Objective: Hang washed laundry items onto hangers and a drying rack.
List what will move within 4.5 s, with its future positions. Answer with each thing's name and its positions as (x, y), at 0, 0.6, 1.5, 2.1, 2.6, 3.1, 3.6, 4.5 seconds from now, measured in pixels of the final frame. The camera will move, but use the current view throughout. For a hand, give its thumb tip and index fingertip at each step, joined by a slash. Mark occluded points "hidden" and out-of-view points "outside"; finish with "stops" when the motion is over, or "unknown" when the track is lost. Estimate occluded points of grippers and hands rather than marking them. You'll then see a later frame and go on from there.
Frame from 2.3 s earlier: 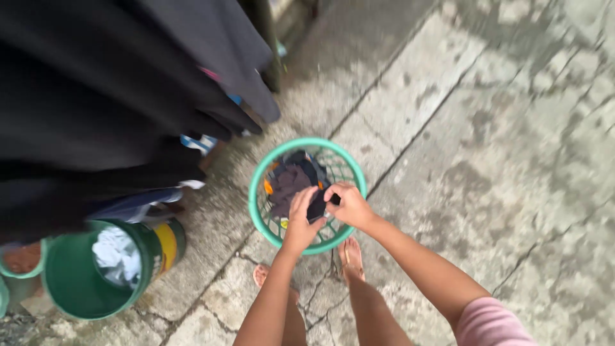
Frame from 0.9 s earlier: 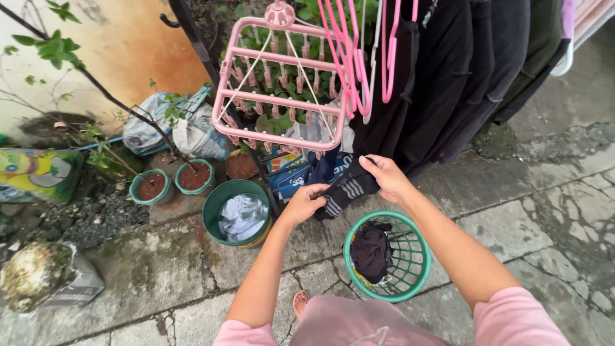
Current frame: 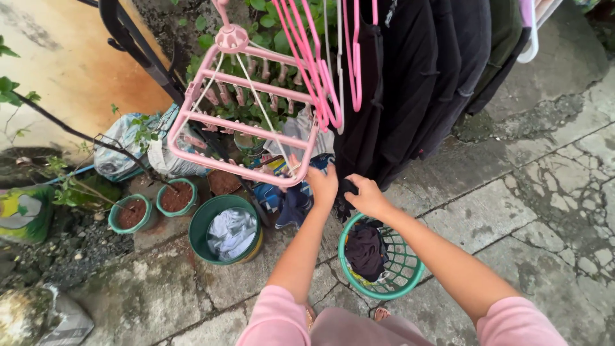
black sock with gray stripes: (344, 200) (292, 209) (300, 218) (283, 220) (294, 215) (291, 200) hidden hidden
pink clip hanger rack: (248, 115) (257, 133) (257, 130) (259, 130) (258, 131) (264, 125) (224, 109) (224, 109)
left hand: (331, 161)/(292, 156) (277, 181)/(254, 169) (272, 183)/(252, 170) (271, 183)/(252, 170) (270, 183)/(256, 173) (288, 188)/(279, 174) (337, 209)/(335, 196) (373, 242)/(375, 234)
right hand: (345, 194)/(345, 181) (293, 203)/(291, 192) (291, 208)/(292, 198) (286, 207)/(285, 182) (290, 203)/(283, 190) (295, 199)/(289, 182) (363, 202)/(362, 195) (377, 225)/(378, 220)

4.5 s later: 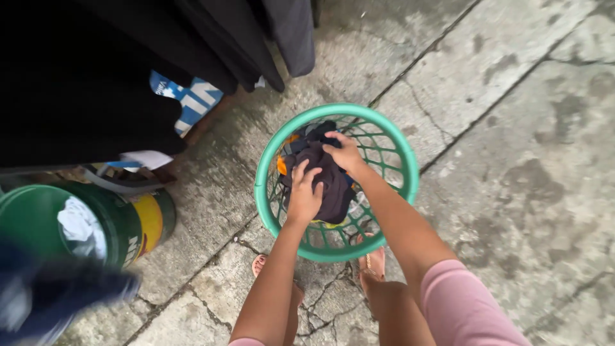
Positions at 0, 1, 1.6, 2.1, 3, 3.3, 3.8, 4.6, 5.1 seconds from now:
black sock with logo: (323, 131) (332, 246) outside outside outside outside outside outside outside
left hand: (322, 184)/(320, 170) (289, 195)/(320, 188) outside outside outside outside outside outside outside
right hand: (324, 146)/(325, 135) (378, 307)/(398, 287) (251, 329)/(230, 293) outside outside outside outside outside outside

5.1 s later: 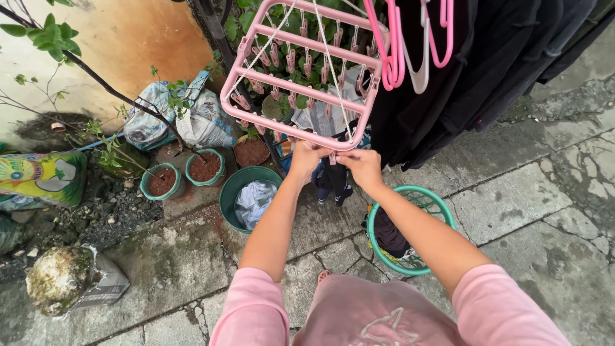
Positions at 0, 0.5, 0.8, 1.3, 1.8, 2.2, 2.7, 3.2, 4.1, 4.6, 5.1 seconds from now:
gray sock: hidden hidden hidden hidden hidden (397, 208) (410, 215) (421, 207) (316, 194) (313, 182) (317, 187)
pink clip hanger rack: (303, 72) (301, 82) (301, 82) (301, 82) (301, 82) (301, 82) (301, 82) (301, 82) (301, 82) (299, 76) (299, 84)
dark purple garment: (390, 233) (390, 233) (390, 233) (390, 233) (391, 234) (393, 238) (402, 245) stops
left hand: (333, 148)/(333, 141) (341, 157)/(329, 145) (361, 182)/(351, 164) (414, 214)/(417, 205) (392, 214)/(397, 207) (388, 218)/(387, 218) (415, 218)/(417, 209) (429, 202)/(424, 189) (299, 165)/(290, 151) (315, 159)/(312, 154) (302, 154)/(300, 148)
right hand: (338, 157)/(339, 153) (358, 158)/(355, 153) (400, 168)/(396, 165) (422, 228)/(421, 221) (405, 234)/(403, 212) (425, 240)/(423, 228) (417, 220)/(424, 202) (437, 207)/(430, 198) (315, 195)/(316, 195) (309, 178)/(307, 169) (316, 176)/(313, 167)

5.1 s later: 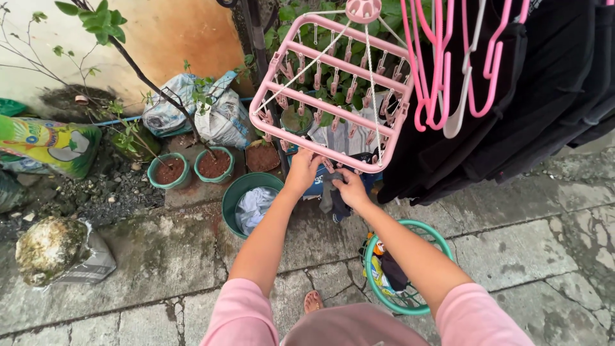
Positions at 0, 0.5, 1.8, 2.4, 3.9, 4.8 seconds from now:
gray sock: (329, 192) (346, 200) (371, 184) hidden (355, 202) (342, 195)
pink clip hanger rack: (332, 93) (332, 86) (323, 115) (317, 129) (333, 126) (329, 122)
left hand: (324, 157)/(323, 151) (328, 161)/(326, 150) (297, 153)/(290, 156) (342, 226)/(340, 221) (330, 175)/(330, 169) (320, 179)/(316, 174)
right hand: (332, 181)/(330, 172) (345, 185)/(342, 180) (356, 186)/(367, 166) (317, 203)/(310, 193) (348, 200)/(344, 183) (329, 174)/(330, 170)

